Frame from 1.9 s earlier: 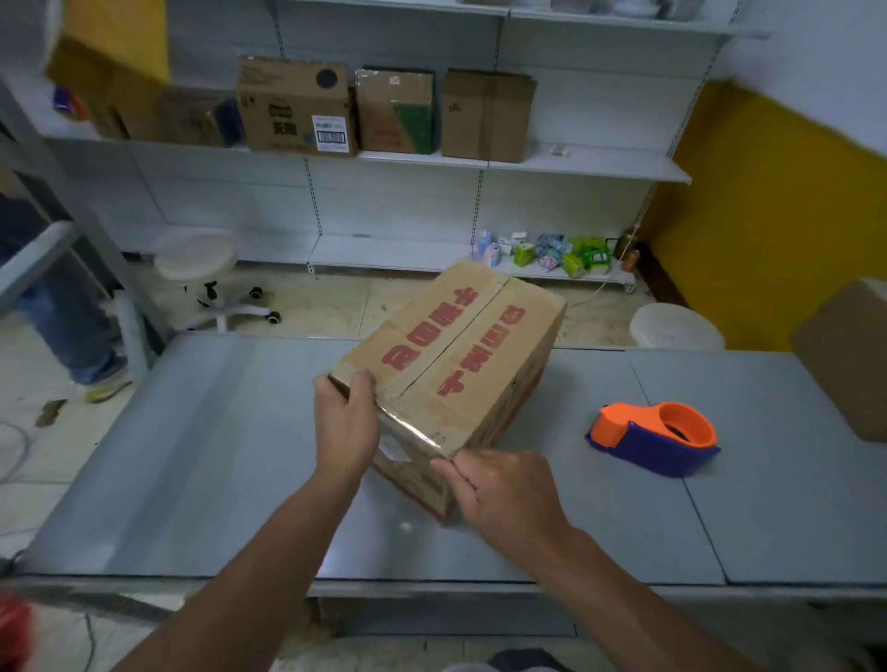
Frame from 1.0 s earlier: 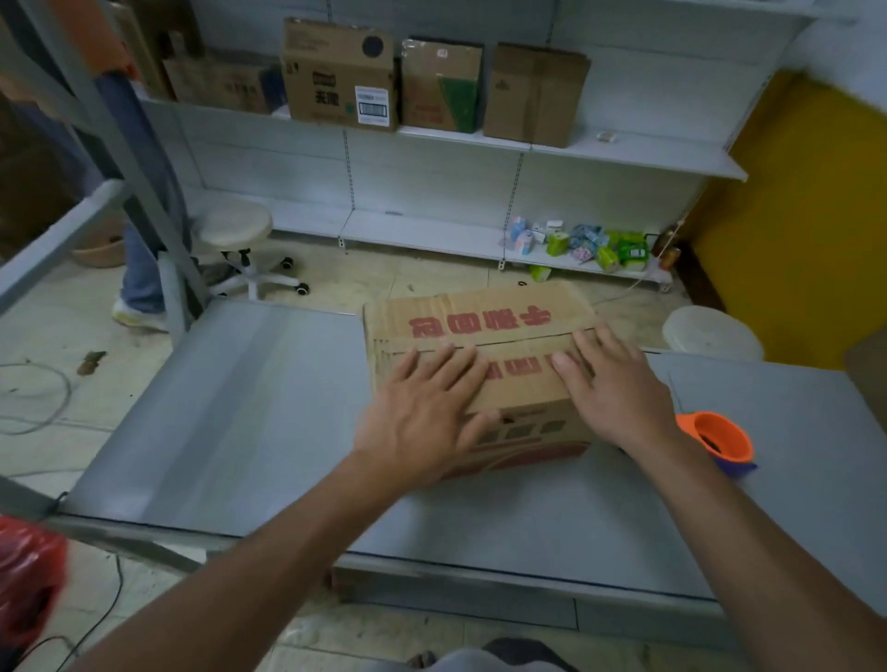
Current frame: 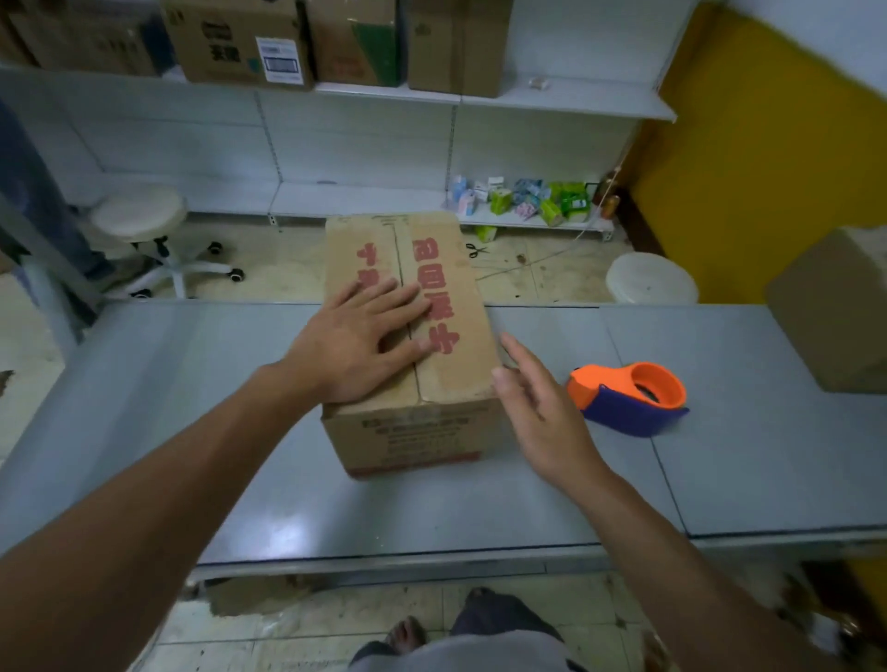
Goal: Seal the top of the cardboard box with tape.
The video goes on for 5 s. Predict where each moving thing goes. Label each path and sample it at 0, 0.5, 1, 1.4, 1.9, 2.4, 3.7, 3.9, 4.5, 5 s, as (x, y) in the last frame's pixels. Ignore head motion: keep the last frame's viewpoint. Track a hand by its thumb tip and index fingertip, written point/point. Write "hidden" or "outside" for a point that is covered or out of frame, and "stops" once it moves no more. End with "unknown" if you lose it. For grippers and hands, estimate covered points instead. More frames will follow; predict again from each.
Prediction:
orange and blue tape dispenser: (628, 398) (623, 389) (638, 384) (657, 434) (415, 611) (326, 643) (613, 390) (594, 365) (574, 360) (567, 365)
left hand: (432, 337)/(432, 290) (436, 336)/(435, 289) (439, 334)/(437, 291) (456, 257)/(462, 264) (393, 445)/(407, 499) (331, 479)/(329, 510) (284, 364)/(302, 372) (295, 381)/(312, 390) (297, 384)/(308, 398) (313, 395)/(325, 416)
right hand: (490, 372)/(495, 331) (610, 422)/(631, 400) (618, 407)/(648, 392) (643, 480)/(607, 457) outside/(429, 598) outside/(370, 602) (632, 421)/(608, 403) (608, 386)/(589, 377) (592, 382)/(575, 379) (587, 386)/(571, 386)

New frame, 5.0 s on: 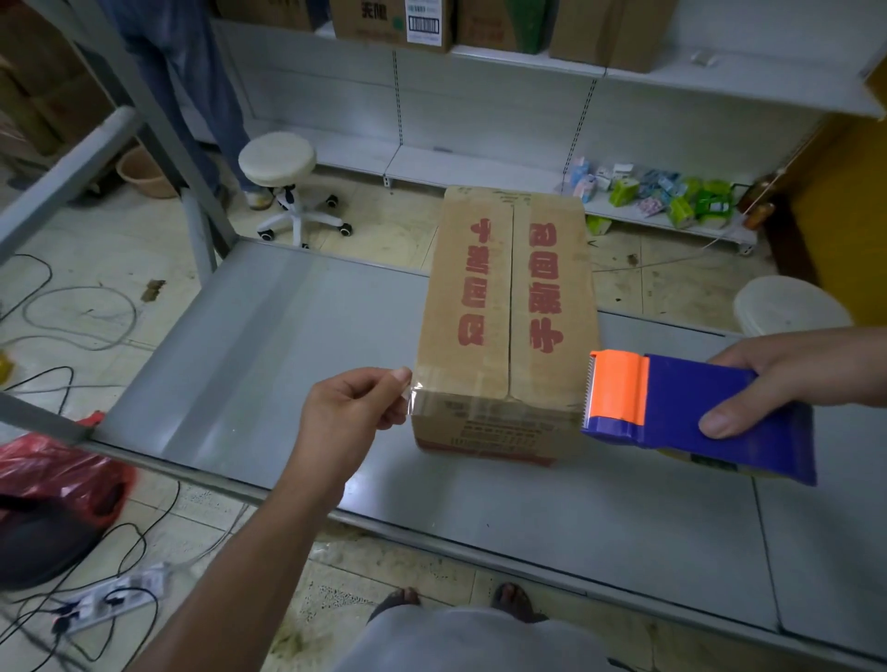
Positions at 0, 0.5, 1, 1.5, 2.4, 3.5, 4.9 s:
orange and blue tape dispenser: (697, 412) (701, 415) (701, 415) (702, 423) (759, 440) (735, 412) (684, 437)
left hand: (403, 370)/(410, 394) (373, 356)/(366, 339) (513, 382)/(511, 343) (585, 344)/(576, 288) (604, 353)/(581, 290) (616, 371)/(585, 295) (610, 362)/(578, 292)
right hand: (715, 440)/(685, 429) (714, 446)/(685, 428) (715, 443)/(690, 430) (714, 443)/(687, 434) (782, 467)/(736, 452) (699, 434)/(714, 421) (668, 467)/(704, 444)

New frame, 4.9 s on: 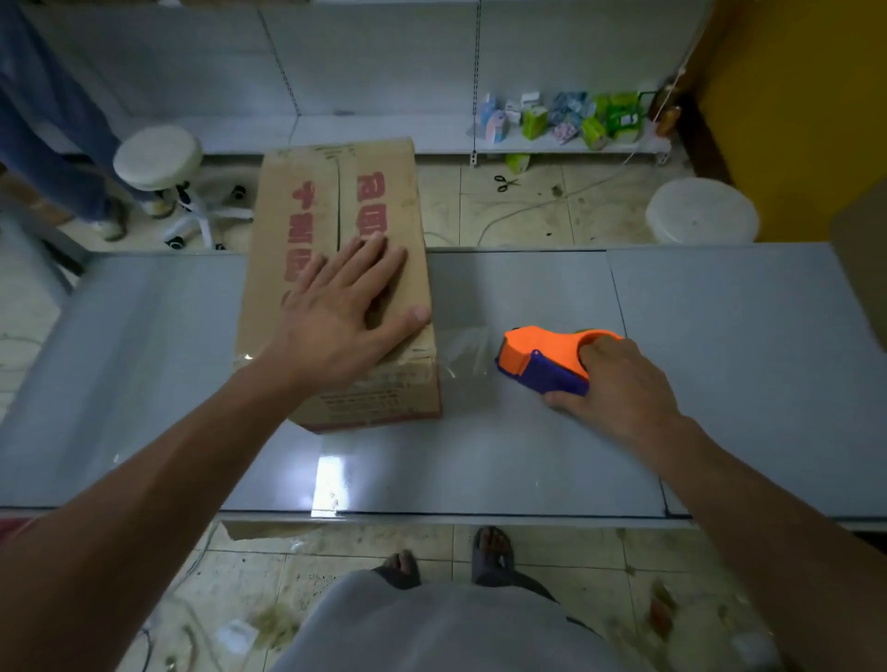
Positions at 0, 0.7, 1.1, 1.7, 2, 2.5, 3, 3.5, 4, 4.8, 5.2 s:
large cardboard box with red lettering: (340, 284) (340, 284) (340, 284) (340, 284) (345, 286) (338, 292) (339, 296) (351, 294) (338, 300) (318, 302) (316, 294)
orange and blue tape dispenser: (557, 360) (588, 366) stops
left hand: (423, 307)/(402, 240) (311, 338)/(327, 285) (333, 362)/(330, 322) (278, 334)/(285, 289) (222, 332)/(229, 292) (286, 387)/(258, 292) (234, 395)/(249, 302) (246, 363)/(263, 324) (185, 298)/(236, 272) (240, 377)/(197, 278) (285, 379)/(311, 324)
right hand: (548, 392)/(582, 362) (338, 368)/(340, 322) (357, 359)/(347, 327) (385, 349)/(381, 281) (405, 341)/(455, 292) (352, 383)/(405, 282) (389, 375)/(419, 285) (398, 376)/(409, 375) (399, 344)/(441, 309) (340, 368)/(415, 302) (307, 369)/(325, 317)

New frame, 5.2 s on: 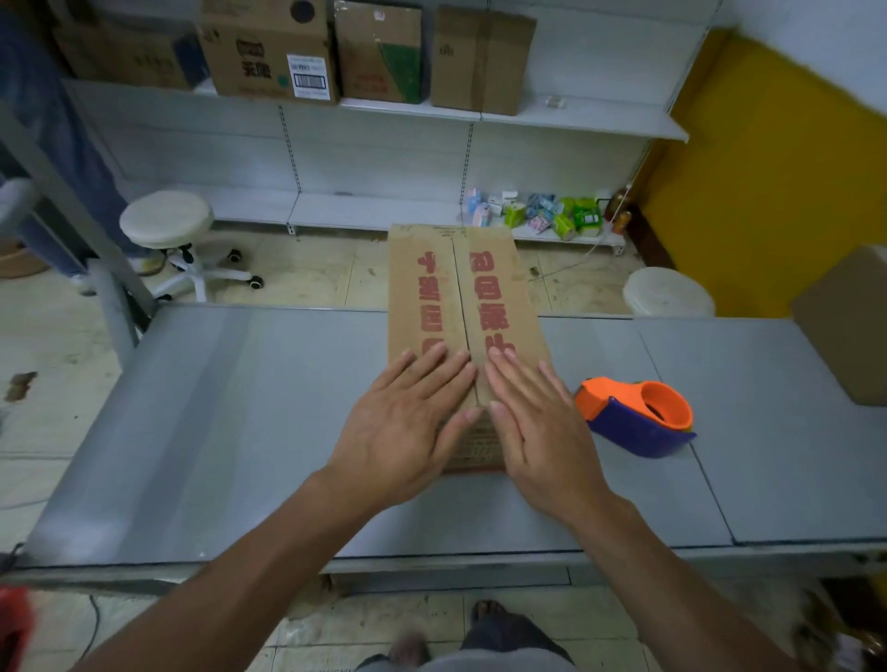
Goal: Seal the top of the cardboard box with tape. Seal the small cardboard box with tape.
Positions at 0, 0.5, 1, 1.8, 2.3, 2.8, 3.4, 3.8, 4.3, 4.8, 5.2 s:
large cardboard box with red lettering: (462, 339) (455, 336) (430, 340) (208, 340) (205, 328) (156, 337) stops
small cardboard box with white label: hidden hidden hidden hidden hidden outside outside outside outside outside (847, 295)
left hand: (474, 406)/(471, 363) (486, 359)/(413, 308) (379, 352)/(359, 324) (15, 343)/(2, 328) (79, 278)/(77, 247) (557, 302)/(549, 279) outside outside outside outside (763, 260)/(745, 242)
right hand: (491, 398)/(484, 357) (480, 351)/(524, 303) (519, 365)/(522, 331) (158, 337)/(187, 291) (200, 299)/(207, 296) (726, 315)/(761, 316) outside outside outside outside outside

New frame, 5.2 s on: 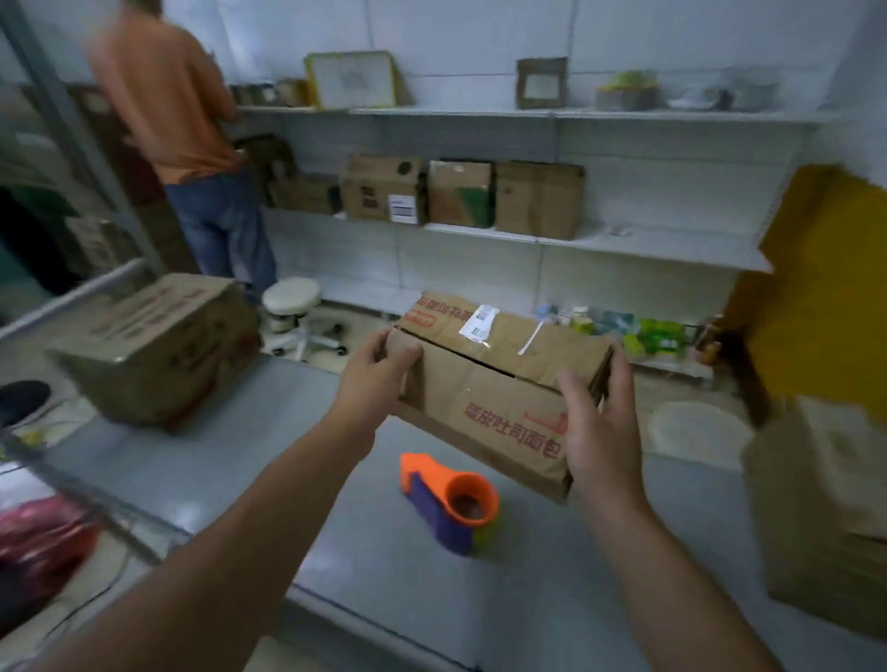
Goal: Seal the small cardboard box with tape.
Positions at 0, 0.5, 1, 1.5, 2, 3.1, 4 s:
small cardboard box with white label: (496, 388) (307, 378) (311, 367) (296, 409) (300, 407) (334, 397) (326, 421)
left hand: (413, 343)/(413, 329) (231, 359)/(228, 348) (245, 344)/(253, 338) (244, 390)/(253, 369) (248, 386)/(258, 366) (338, 455)/(381, 418) (423, 409)/(434, 420)
right hand: (563, 367)/(602, 328) (336, 344)/(355, 325) (339, 346)/(349, 327) (331, 390)/(344, 380) (335, 386)/(368, 387) (426, 501)/(457, 498) (445, 479)/(445, 476)

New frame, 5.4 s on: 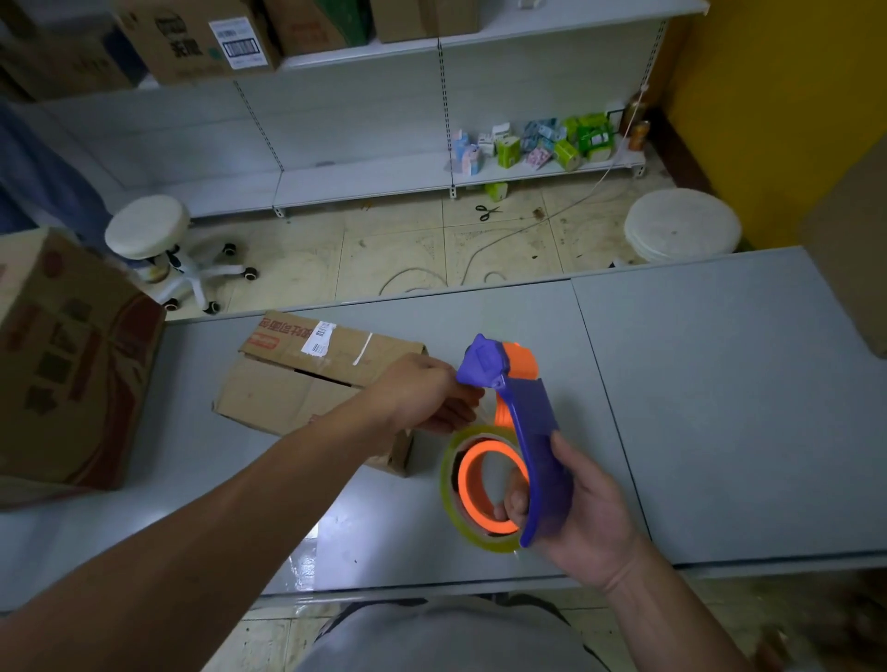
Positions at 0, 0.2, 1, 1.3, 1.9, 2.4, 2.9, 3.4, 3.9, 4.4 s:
orange and blue tape dispenser: (510, 446) (513, 439) (431, 419) (314, 389) (274, 358) (272, 364) (281, 366) (294, 366) (419, 392) (440, 406)
small cardboard box with white label: (319, 381) (319, 381) (319, 381) (319, 381) (319, 381) (319, 381) (319, 381) (330, 405) (334, 387) (335, 392)
left hand: (467, 386)/(475, 401) (444, 374)/(461, 389) (273, 315)/(275, 326) (182, 335)/(191, 342) (212, 340)/(223, 348) (251, 355)/(256, 378) (212, 308)/(220, 304) (270, 428)/(298, 315) (268, 424)/(302, 317) (265, 432)/(328, 315)
right hand: (554, 456)/(502, 448) (553, 450)/(499, 454) (447, 417)/(440, 437) (322, 380)/(339, 403) (285, 348)/(325, 375) (277, 358)/(320, 380) (288, 361)/(323, 381) (293, 356)/(323, 380) (408, 389)/(451, 414) (436, 400)/(459, 423)

